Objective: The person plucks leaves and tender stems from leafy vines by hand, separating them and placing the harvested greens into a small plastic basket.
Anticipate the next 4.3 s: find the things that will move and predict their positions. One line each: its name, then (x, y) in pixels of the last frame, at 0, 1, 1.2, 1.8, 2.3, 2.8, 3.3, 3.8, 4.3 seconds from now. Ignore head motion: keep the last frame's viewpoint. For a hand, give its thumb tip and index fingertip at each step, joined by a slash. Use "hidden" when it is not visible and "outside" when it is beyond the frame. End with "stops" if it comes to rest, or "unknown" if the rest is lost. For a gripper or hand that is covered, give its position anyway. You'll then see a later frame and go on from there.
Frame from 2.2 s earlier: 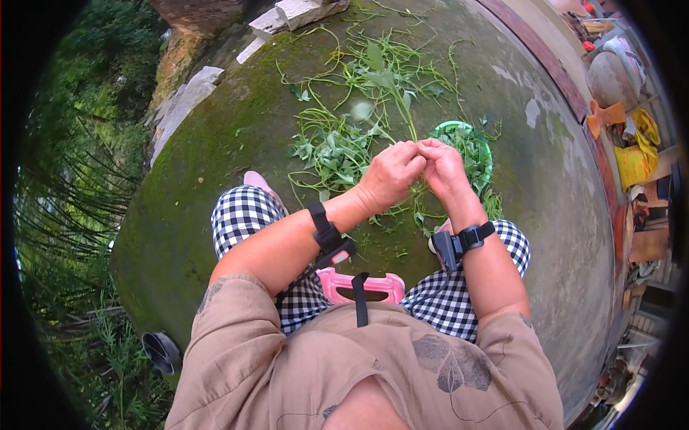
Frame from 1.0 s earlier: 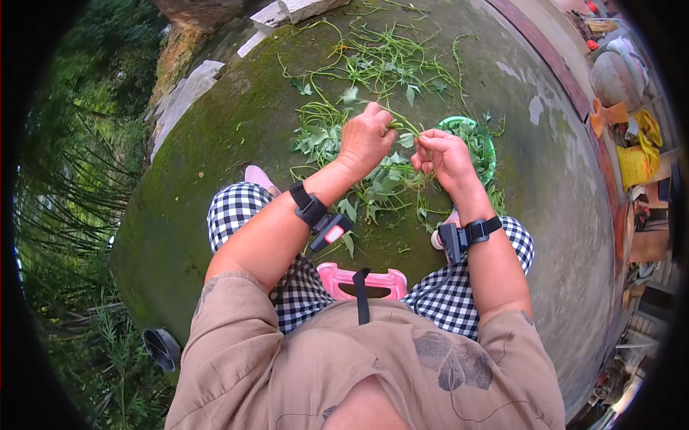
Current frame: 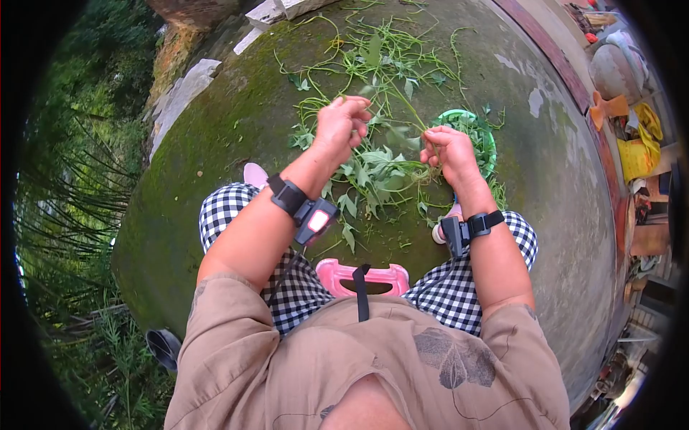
leafy green sprig: (407, 105) (394, 157) (392, 160) (397, 162) (395, 160) (394, 158) (399, 164) (408, 219) hidden
left hand: (361, 104)/(365, 104) (380, 159)/(375, 153) (372, 147)/(367, 150) (385, 170)/(380, 163) (381, 165)/(374, 158) (380, 153)/(379, 163) (379, 176)/(381, 182) (362, 140)/(364, 146) (475, 109)/(470, 103)
right hand: (429, 133)/(427, 135) (409, 159)/(410, 164) (413, 163)/(413, 165) (415, 162)/(416, 164) (410, 162)/(413, 164) (418, 161)/(419, 163) (415, 164)/(417, 161) (423, 232)/(418, 229) (427, 229)/(423, 228)

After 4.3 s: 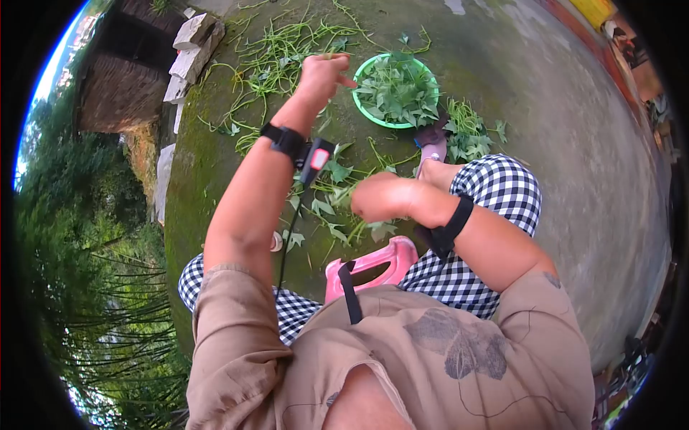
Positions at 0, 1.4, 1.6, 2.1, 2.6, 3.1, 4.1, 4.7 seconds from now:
branching vine with broad leaves: hidden (168, 168) (181, 170) (220, 160) (229, 186) (254, 201) (217, 224) (239, 215)
left hand: (348, 60)/(346, 56) (233, 158)/(235, 137) (243, 152)/(244, 144) (269, 169)/(265, 153) (270, 183)/(267, 158) (280, 193)/(279, 181) (207, 165)/(226, 157) (236, 148)/(254, 140)
right hand: (371, 214)/(369, 213) (265, 147)/(268, 158) (270, 146)/(274, 159) (281, 139)/(277, 140) (278, 144)/(277, 140) (285, 148)/(283, 149) (328, 113)/(329, 115) (276, 172)/(277, 167)

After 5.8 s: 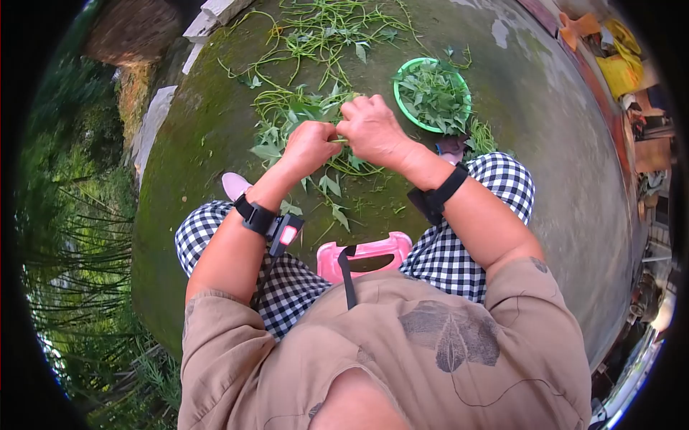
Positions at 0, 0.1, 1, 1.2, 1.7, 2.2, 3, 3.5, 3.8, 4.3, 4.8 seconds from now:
branching vine with broad leaves: (336, 138) (339, 138) (310, 135) (297, 127) (297, 127) (297, 127) hidden hidden hidden hidden hidden
thin green leaf stalk: hidden hidden hidden hidden (357, 137) (372, 131) (342, 144) (350, 150) (345, 148) (339, 143) (352, 148)
left hand: (334, 145)/(333, 137) (337, 147)/(337, 136) (278, 100)/(286, 100) (266, 106)/(272, 97) (354, 139)/(354, 138) (353, 142)/(353, 147) (328, 130)/(330, 133) (348, 167)/(345, 157) (345, 160)/(340, 157) (333, 130)/(331, 134) (340, 145)/(343, 143)
right hand: (351, 136)/(351, 133) (350, 136)/(350, 133) (368, 131)/(369, 127) (380, 132)/(381, 129) (365, 141)/(365, 136) (390, 101)/(390, 99) (353, 148)/(356, 148) (369, 161)/(370, 161) (355, 152)/(355, 146) (354, 151)/(358, 147) (369, 150)/(371, 145)

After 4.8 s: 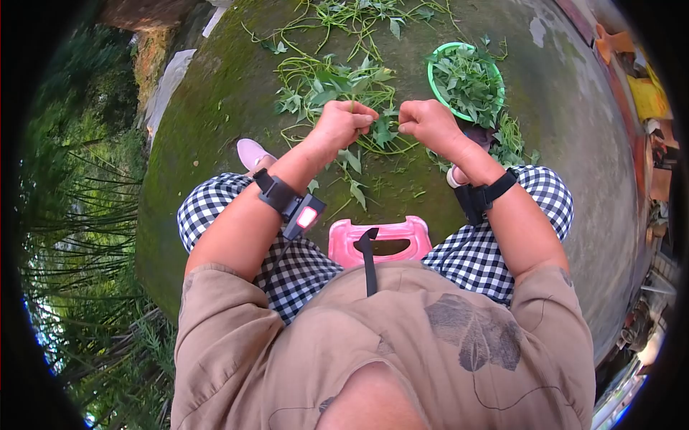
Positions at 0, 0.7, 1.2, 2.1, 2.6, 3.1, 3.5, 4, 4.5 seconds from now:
thin green leaf stalk: (385, 124) (400, 122) (385, 131) (349, 181) (341, 162) (441, 185) (391, 227) (380, 232) (372, 236)
left hand: (373, 119)/(376, 117) (388, 129)/(389, 132) (371, 120)/(378, 122) (353, 133)/(357, 146) (340, 105)/(343, 111) (353, 178)/(348, 177) (373, 227)/(373, 215) (372, 239)/(368, 241) (368, 231)/(369, 234)
right hand: (404, 128)/(406, 123) (417, 100)/(420, 101) (406, 118)/(405, 113) (470, 83)/(480, 79) (349, 151)/(340, 155) (434, 173)/(433, 167) (411, 238)/(409, 229) (399, 237)/(396, 232) (380, 235)/(380, 226)

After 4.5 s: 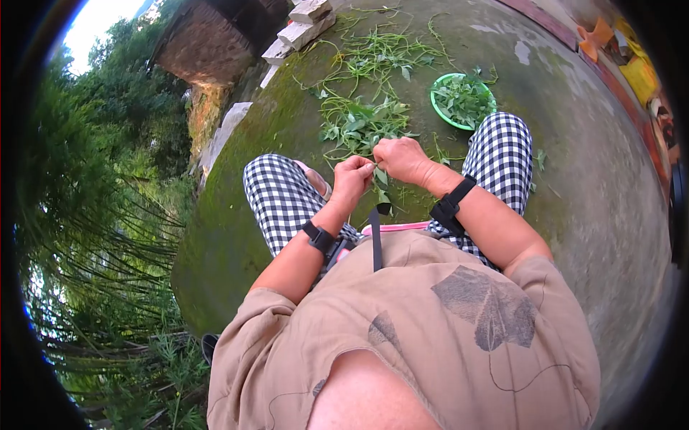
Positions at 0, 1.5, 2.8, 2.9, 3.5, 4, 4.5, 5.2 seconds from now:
thin green leaf stalk: (376, 167) (380, 162) (381, 175) (382, 174) (397, 164) (389, 161) (377, 155) (380, 154)
left hand: (373, 163)/(374, 166) (375, 159)/(378, 163) (358, 152)/(365, 153) (359, 151)/(366, 153) (375, 171)/(372, 171) (369, 146)/(374, 151) (375, 147)/(384, 153) (377, 152)/(378, 154)
right hand: (380, 163)/(381, 160) (388, 166)/(387, 160) (381, 161)/(381, 159) (381, 163)/(381, 159) (391, 145)/(391, 140) (387, 144)/(387, 140) (380, 153)/(376, 148) (385, 155)/(387, 152)

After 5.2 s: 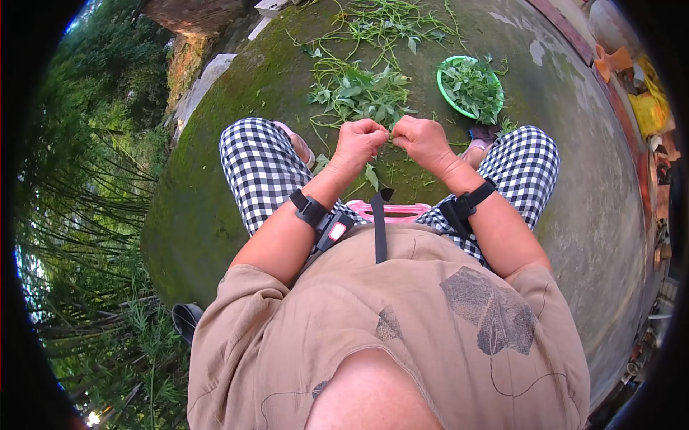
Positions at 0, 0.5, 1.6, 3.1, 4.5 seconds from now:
thin green leaf stalk: (390, 137) (391, 143) (439, 128) hidden hidden
long-stemmed leafy vine: hidden hidden hidden (394, 124) (358, 25)
left hand: (386, 135)/(386, 136) (384, 135)/(384, 138) (353, 130)/(355, 129) (353, 59)/(354, 61) (379, 32)/(384, 36)
right hand: (395, 139)/(397, 135) (391, 145)/(393, 140) (441, 102)/(442, 101) (407, 142)/(404, 139) (402, 29)/(399, 31)

